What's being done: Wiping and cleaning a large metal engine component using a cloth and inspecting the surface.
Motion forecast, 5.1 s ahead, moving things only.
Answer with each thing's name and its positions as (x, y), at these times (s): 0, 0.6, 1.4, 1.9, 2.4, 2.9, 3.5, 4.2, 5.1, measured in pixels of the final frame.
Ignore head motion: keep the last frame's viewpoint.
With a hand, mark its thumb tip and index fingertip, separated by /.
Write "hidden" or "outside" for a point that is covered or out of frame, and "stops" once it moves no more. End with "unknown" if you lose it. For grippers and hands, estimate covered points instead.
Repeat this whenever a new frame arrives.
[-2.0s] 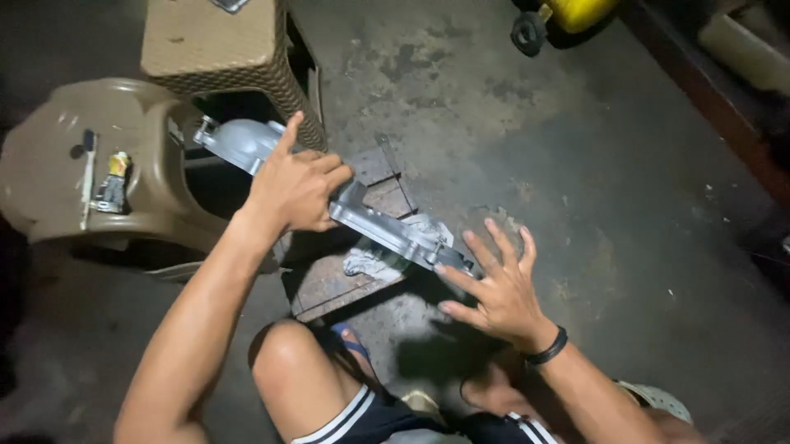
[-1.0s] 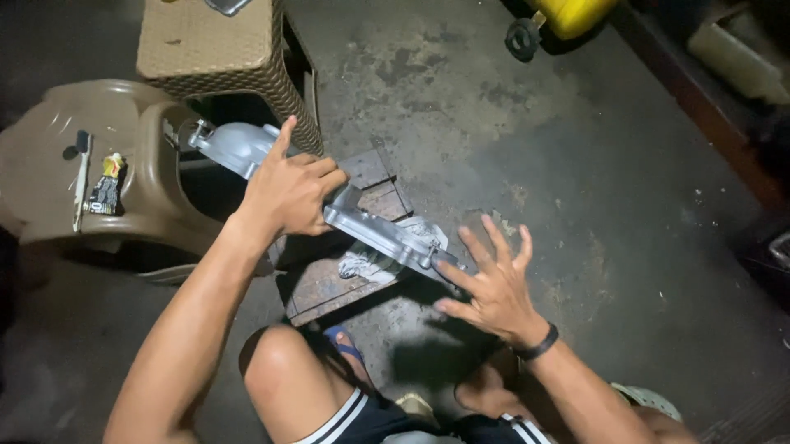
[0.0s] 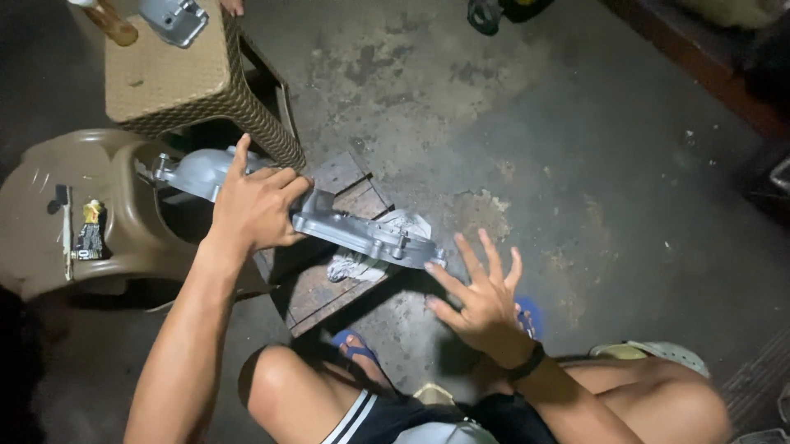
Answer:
left hand: (304, 231)/(301, 188) (318, 223)/(305, 185) (323, 219)/(301, 183) (311, 226)/(305, 185) (318, 224)/(305, 179) (323, 221)/(304, 180) (309, 228)/(305, 183) (306, 231)/(302, 188) (306, 238)/(307, 190)
right hand: (429, 303)/(427, 271) (424, 300)/(430, 261) (426, 294)/(437, 255) (440, 291)/(442, 257) (462, 286)/(458, 249) (457, 280)/(449, 255) (453, 279)/(447, 251) (453, 280)/(444, 246) (443, 286)/(424, 253)

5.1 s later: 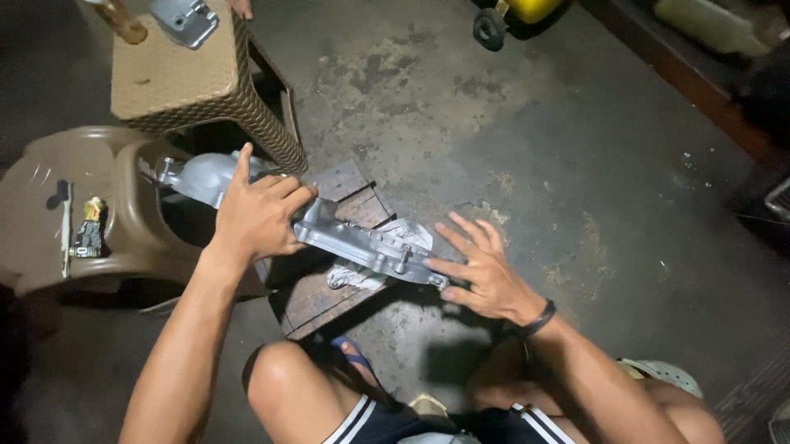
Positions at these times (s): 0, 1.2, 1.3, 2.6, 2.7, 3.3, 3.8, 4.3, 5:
left hand: (304, 243)/(308, 196) (305, 235)/(301, 203) (305, 236)/(302, 204) (307, 240)/(305, 203) (307, 238)/(304, 204) (302, 244)/(305, 204) (298, 240)/(304, 204) (300, 239)/(302, 194) (310, 228)/(307, 183)
right hand: (441, 298)/(423, 264) (421, 317)/(399, 264) (437, 320)/(419, 270) (408, 316)/(380, 262) (389, 311)/(359, 253) (428, 320)/(404, 265) (404, 313)/(394, 268) (420, 321)/(422, 282) (409, 307)/(424, 267)

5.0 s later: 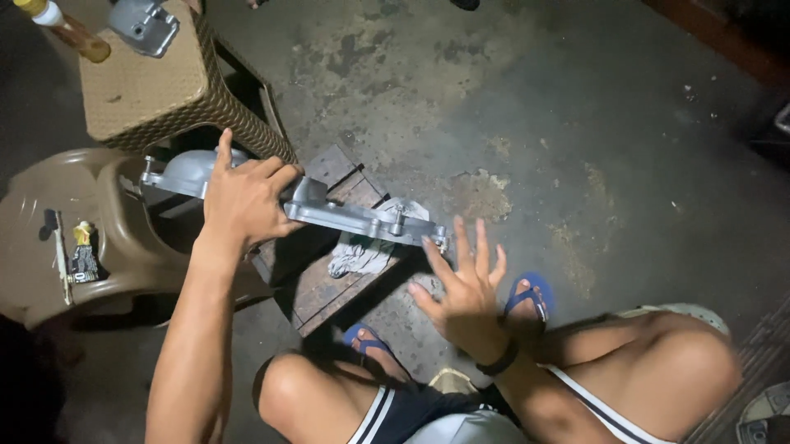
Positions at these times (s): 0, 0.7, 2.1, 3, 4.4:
right hand: (412, 285)/(421, 242) (452, 276)/(443, 254) (438, 269)/(441, 234) (454, 269)/(444, 239) (453, 277)/(416, 240)

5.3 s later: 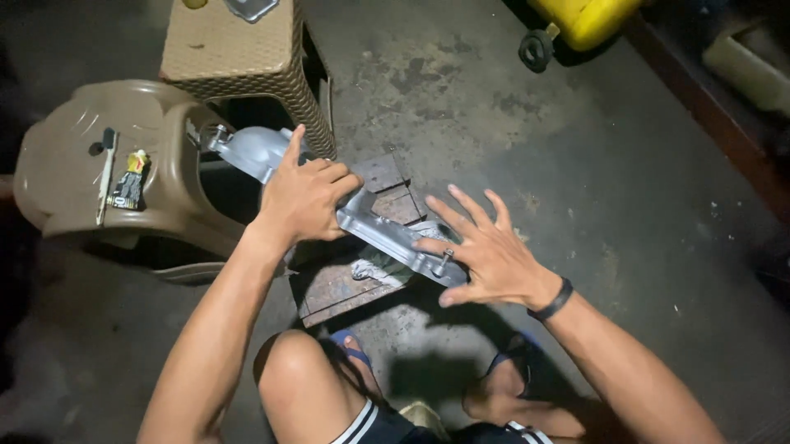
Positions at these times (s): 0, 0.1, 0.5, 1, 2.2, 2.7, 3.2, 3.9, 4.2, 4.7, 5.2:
silver metal engine cover: (342, 210) (343, 209) (347, 203) (345, 206) (340, 210) (339, 226) (349, 235) (351, 235) (347, 234) (341, 235) (340, 230)
left hand: (350, 227)/(352, 186) (347, 226)/(351, 185) (347, 226)/(353, 183) (349, 227)/(351, 184) (345, 230)/(354, 182) (341, 234)/(344, 197) (335, 285)/(335, 211) (338, 284)/(337, 211) (352, 271)/(342, 212) (351, 246)/(342, 212) (353, 234)/(345, 204)
right hand: (441, 307)/(410, 242) (465, 322)/(438, 259) (443, 304)/(421, 243) (460, 309)/(438, 255) (508, 306)/(503, 262) (476, 309)/(482, 275) (470, 319)/(473, 286) (478, 327)/(469, 288) (487, 317)/(484, 289) (427, 349)/(428, 304) (454, 338)/(450, 304)

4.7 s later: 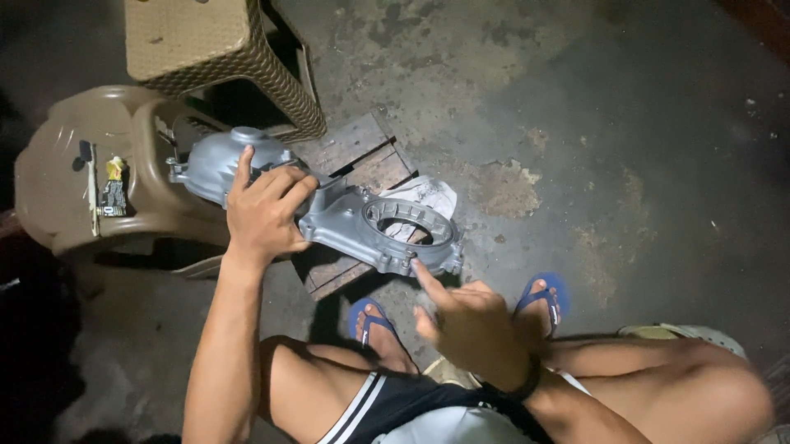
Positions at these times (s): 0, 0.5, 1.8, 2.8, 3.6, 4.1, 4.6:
silver metal engine cover: (315, 208) (312, 203) (309, 188) (313, 182) (314, 178) stops
left hand: (326, 218)/(313, 185) (323, 206)/(313, 176) (327, 186)/(320, 156) (331, 188)/(322, 152) (334, 184)/(325, 147) (336, 181)/(326, 146) (335, 175)/(325, 146)
right hand: (421, 309)/(414, 265) (447, 294)/(439, 260) (438, 279)/(446, 241) (458, 284)/(450, 251) (455, 281)/(457, 242) (441, 268)/(439, 226) (441, 273)/(442, 225)

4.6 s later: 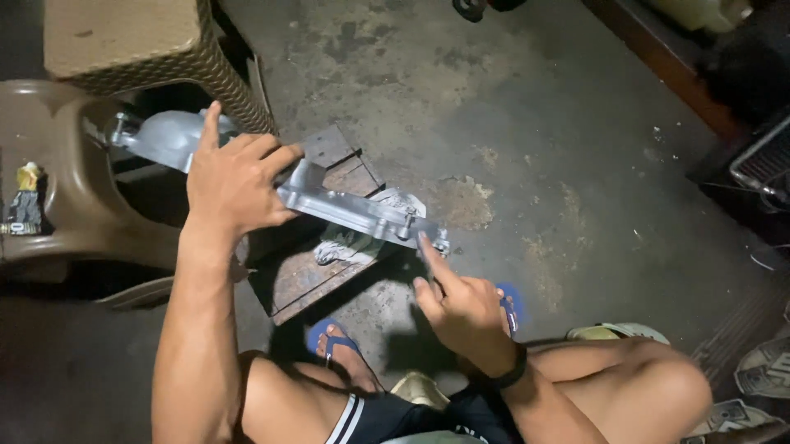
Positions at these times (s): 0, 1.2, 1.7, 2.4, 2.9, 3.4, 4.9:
left hand: (309, 184)/(297, 153) (306, 195)/(299, 155) (304, 194)/(300, 156) (305, 196)/(301, 156) (311, 200)/(301, 157) (310, 196)/(298, 159) (306, 212)/(293, 164)
right hand: (424, 285)/(422, 235) (422, 276)/(403, 248) (442, 282)/(424, 251) (455, 272)/(436, 241) (440, 273)/(418, 241) (458, 276)/(435, 240) (481, 274)/(451, 256)

